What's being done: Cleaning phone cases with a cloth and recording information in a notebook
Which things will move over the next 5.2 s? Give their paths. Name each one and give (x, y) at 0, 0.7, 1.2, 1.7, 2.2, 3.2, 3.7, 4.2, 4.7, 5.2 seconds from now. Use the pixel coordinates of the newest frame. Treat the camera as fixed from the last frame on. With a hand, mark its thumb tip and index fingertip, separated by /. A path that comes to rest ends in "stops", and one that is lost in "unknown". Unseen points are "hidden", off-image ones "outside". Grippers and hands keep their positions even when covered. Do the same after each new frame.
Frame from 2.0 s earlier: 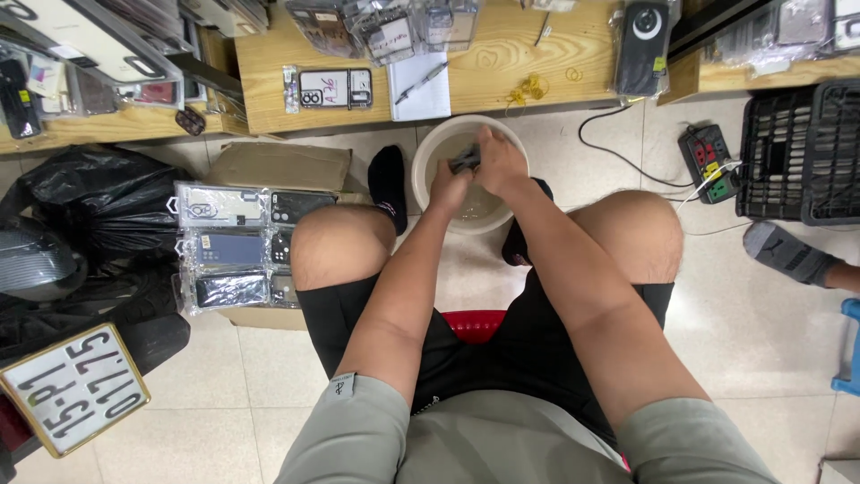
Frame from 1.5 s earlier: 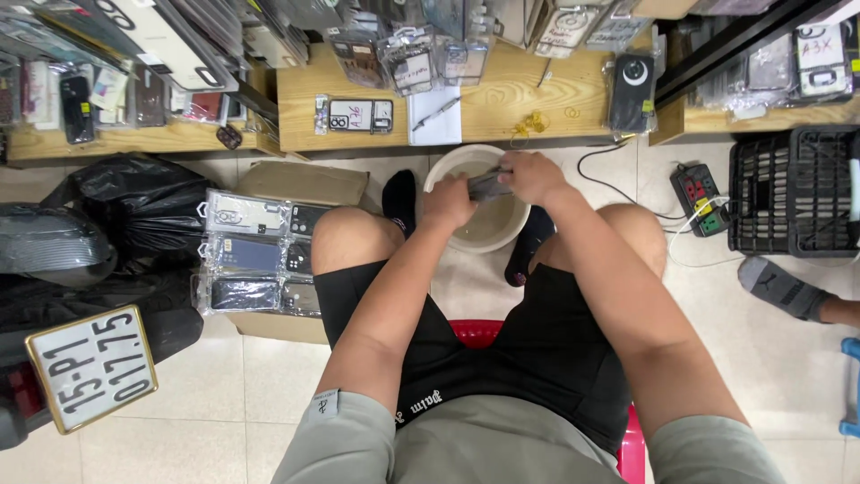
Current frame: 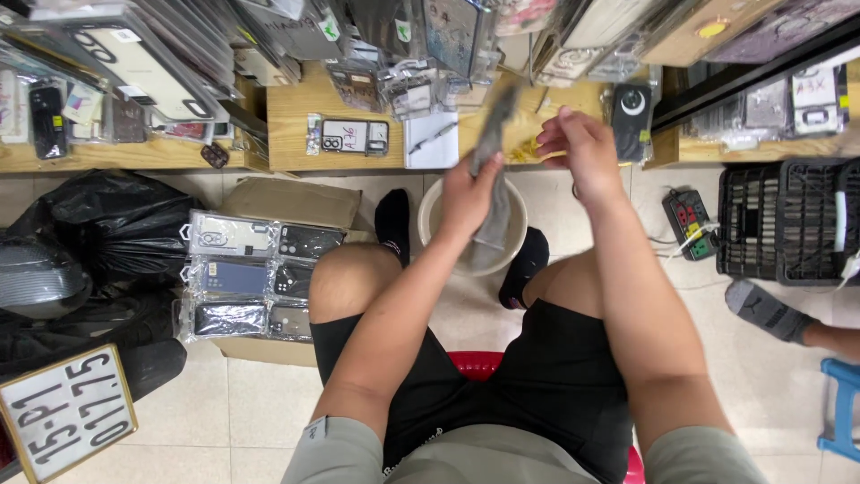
grey cleaning cloth: (493, 175) (403, 149) (422, 145) (434, 156) (426, 160) (403, 162) (450, 154) (439, 143) (444, 157) (438, 139)
white plastic water bucket: (472, 223) (472, 219) (479, 227) (536, 226) (587, 234) (595, 223) (608, 228) stops
left hand: (503, 161)/(503, 169) (400, 136)/(401, 157) (416, 137)/(415, 153) (428, 139)/(428, 157) (428, 151)/(426, 163) (381, 166)/(391, 172) (441, 149)/(455, 160) (367, 141)/(374, 142) (343, 134)/(348, 150) (357, 114)/(369, 111)
right hand: (563, 107)/(545, 128) (517, 224)/(525, 224) (522, 240)/(522, 239) (574, 258)/(575, 256) (601, 279)/(607, 277) (620, 254)/(625, 260) (468, 181)/(477, 143) (503, 134)/(505, 125) (548, 115)/(548, 108) (513, 124)/(498, 126)

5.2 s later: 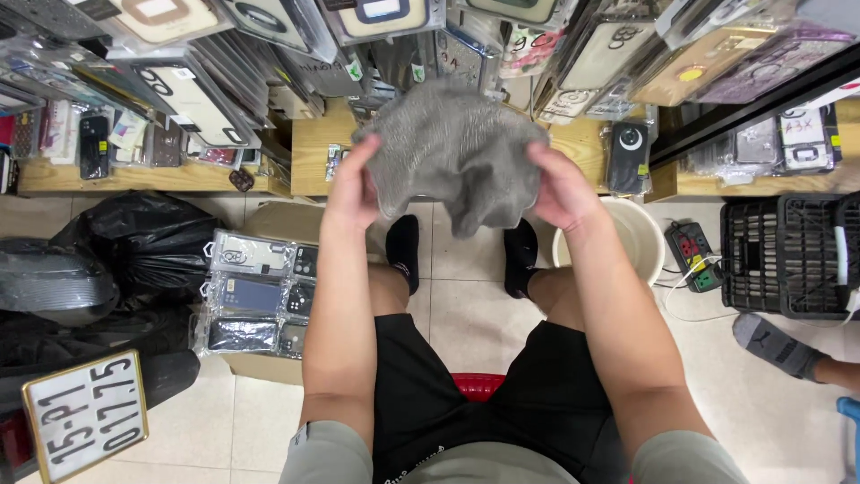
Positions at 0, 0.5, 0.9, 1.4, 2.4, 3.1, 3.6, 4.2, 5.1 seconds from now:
grey cleaning cloth: (451, 155) (473, 164) (494, 189) (485, 187) (480, 210) (458, 186) (463, 182) (446, 204) (443, 165)
left hand: (380, 131)/(390, 130) (406, 170)/(395, 120) (389, 162)/(393, 143) (376, 172)/(378, 170) (483, 201)/(471, 188) (437, 174)/(425, 157) (440, 192)/(444, 151) (452, 184)/(450, 173) (357, 137)/(351, 134)
right hand: (520, 141)/(506, 144) (536, 172)/(540, 143) (549, 163)/(551, 161) (580, 150)/(576, 139) (491, 199)/(487, 183) (498, 175)/(502, 162) (495, 178)/(503, 148) (464, 213)/(468, 204) (530, 171)/(529, 158)

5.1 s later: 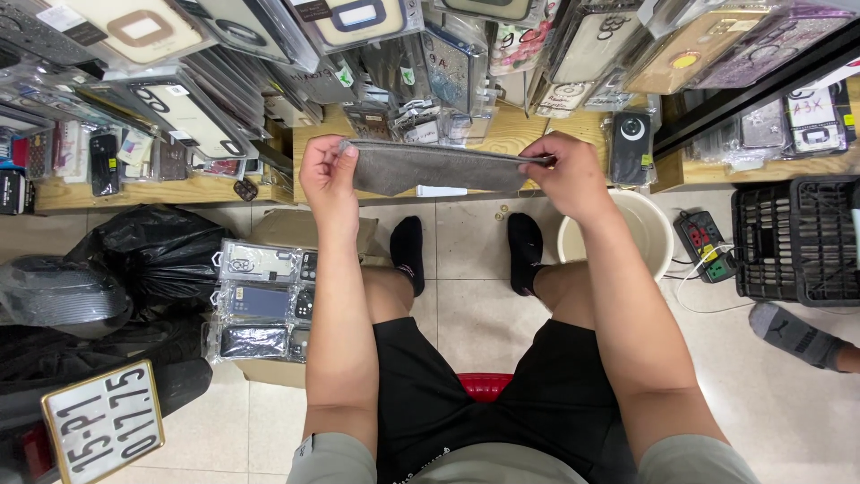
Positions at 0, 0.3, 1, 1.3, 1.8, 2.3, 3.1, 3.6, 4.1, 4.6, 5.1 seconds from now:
grey cleaning cloth: (437, 167) (444, 160) (453, 166) (467, 169) (464, 183) (468, 200) (458, 187) (463, 175) (446, 168) (456, 199) (479, 183)
left hand: (349, 144)/(343, 141) (350, 144)/(342, 141) (370, 152)/(364, 150) (393, 154)/(386, 153) (452, 170)/(445, 164) (466, 177)/(465, 170) (427, 186)/(433, 171) (445, 175)/(446, 164) (484, 197)/(483, 190) (441, 165)/(446, 167) (450, 156)/(449, 161)
right hand: (526, 168)/(525, 155) (541, 153)/(538, 141) (548, 140)/(549, 149) (548, 131)/(551, 133) (491, 191)/(481, 173) (472, 181)/(476, 175) (493, 186)/(500, 177) (471, 181)/(494, 151) (490, 177)/(469, 190) (486, 187)/(468, 175) (496, 149)/(496, 147)

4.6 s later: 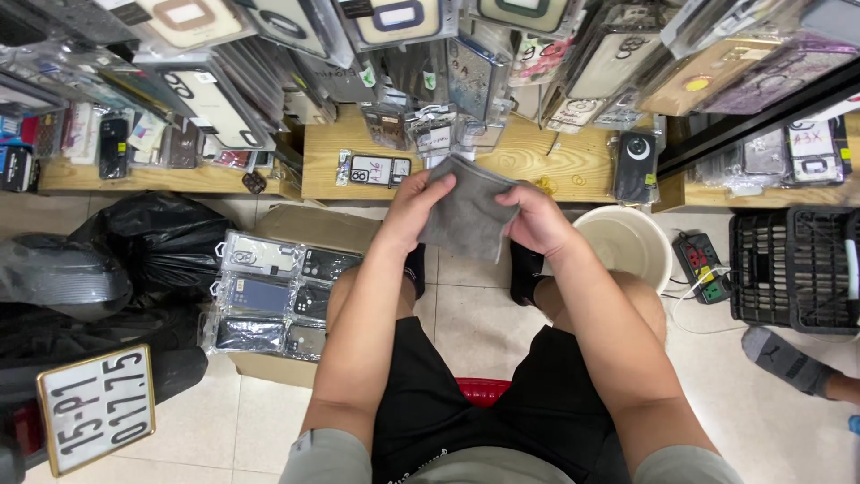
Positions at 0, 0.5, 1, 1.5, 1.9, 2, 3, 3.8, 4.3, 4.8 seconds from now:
grey cleaning cloth: (469, 208) (492, 195) (541, 180) (523, 191) (527, 192) (526, 183) (523, 210) (491, 195) (553, 165) (476, 211)
packaged clear phone case marked A36: (375, 169) (375, 169) (375, 169) (352, 149) (355, 159) (356, 159) (518, 173) (482, 125) (506, 181) (492, 129)
left hand: (458, 175)/(462, 177) (465, 166)/(464, 172) (360, 190)/(352, 191) (359, 191)/(343, 198) (351, 199)/(352, 205) (349, 204)/(346, 205) (463, 183)/(450, 137) (434, 189)/(491, 175) (482, 210)/(491, 170) (408, 181)/(477, 167)
right hand: (498, 199)/(481, 187) (510, 162)/(509, 161) (577, 153)/(567, 160) (556, 159)/(555, 170) (561, 161)/(562, 179) (554, 149)/(558, 170) (532, 196)/(519, 194) (461, 253)/(453, 200) (580, 148)/(560, 123) (442, 261)/(434, 208)

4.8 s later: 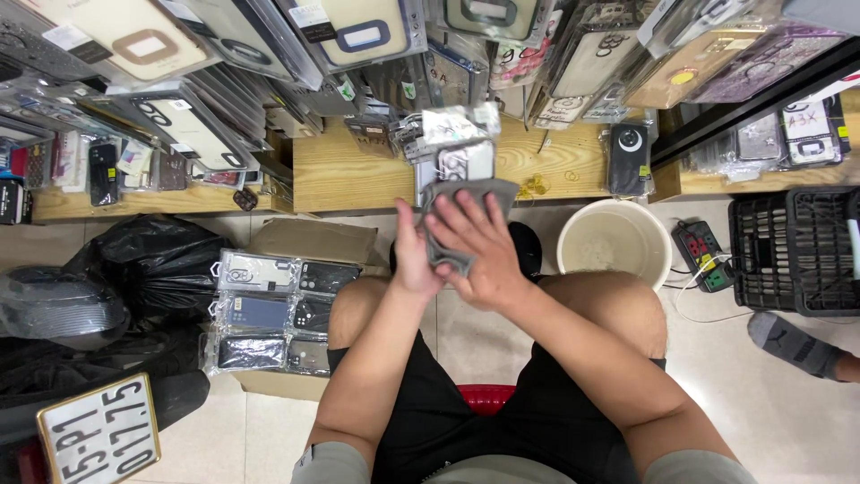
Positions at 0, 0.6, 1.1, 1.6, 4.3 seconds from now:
grey cleaning cloth: (468, 219) (534, 187) (494, 200) (547, 183) (527, 187)
packaged clear phone case marked A36: (460, 168) (464, 189) (451, 189) (490, 206) (518, 217)
left hand: (396, 193)/(466, 174) (453, 195)/(451, 158) (428, 190)/(453, 162) (467, 204)/(482, 178) unknown
right hand: (435, 273)/(425, 219) (558, 173)/(559, 175) (491, 227)/(489, 178) (561, 157)/(554, 158) (514, 197)/(521, 151)

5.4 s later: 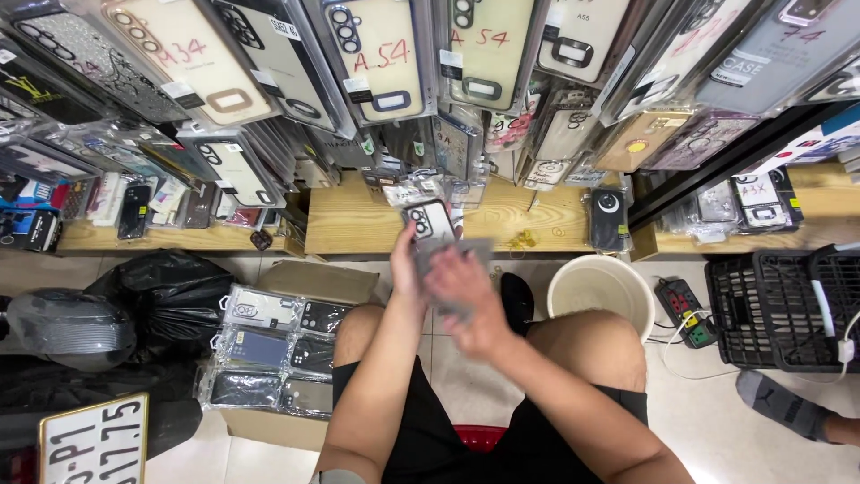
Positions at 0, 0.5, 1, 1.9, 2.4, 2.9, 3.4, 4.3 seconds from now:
grey cleaning cloth: (460, 272) (475, 246) (494, 238) (490, 235) (493, 232) (478, 241) (485, 232) (475, 236)
packaged clear phone case marked A36: (433, 231) (465, 289) (474, 262) (463, 287) (463, 281) (465, 313) (467, 290) (459, 288)
left hand: (414, 210)/(437, 213) (435, 243)/(469, 226) (474, 279)/(481, 246) (476, 279)/(478, 270) (470, 281)/(477, 245) (477, 284)/(482, 252) (469, 285)/(470, 248) (465, 282)/(467, 245)
right hand: (451, 314)/(433, 265) (456, 286)/(450, 240) (495, 268)/(476, 231) (476, 265)/(465, 236) (486, 270)/(472, 230) (459, 290)/(444, 249) (485, 253)/(475, 224) (482, 261)/(467, 232)

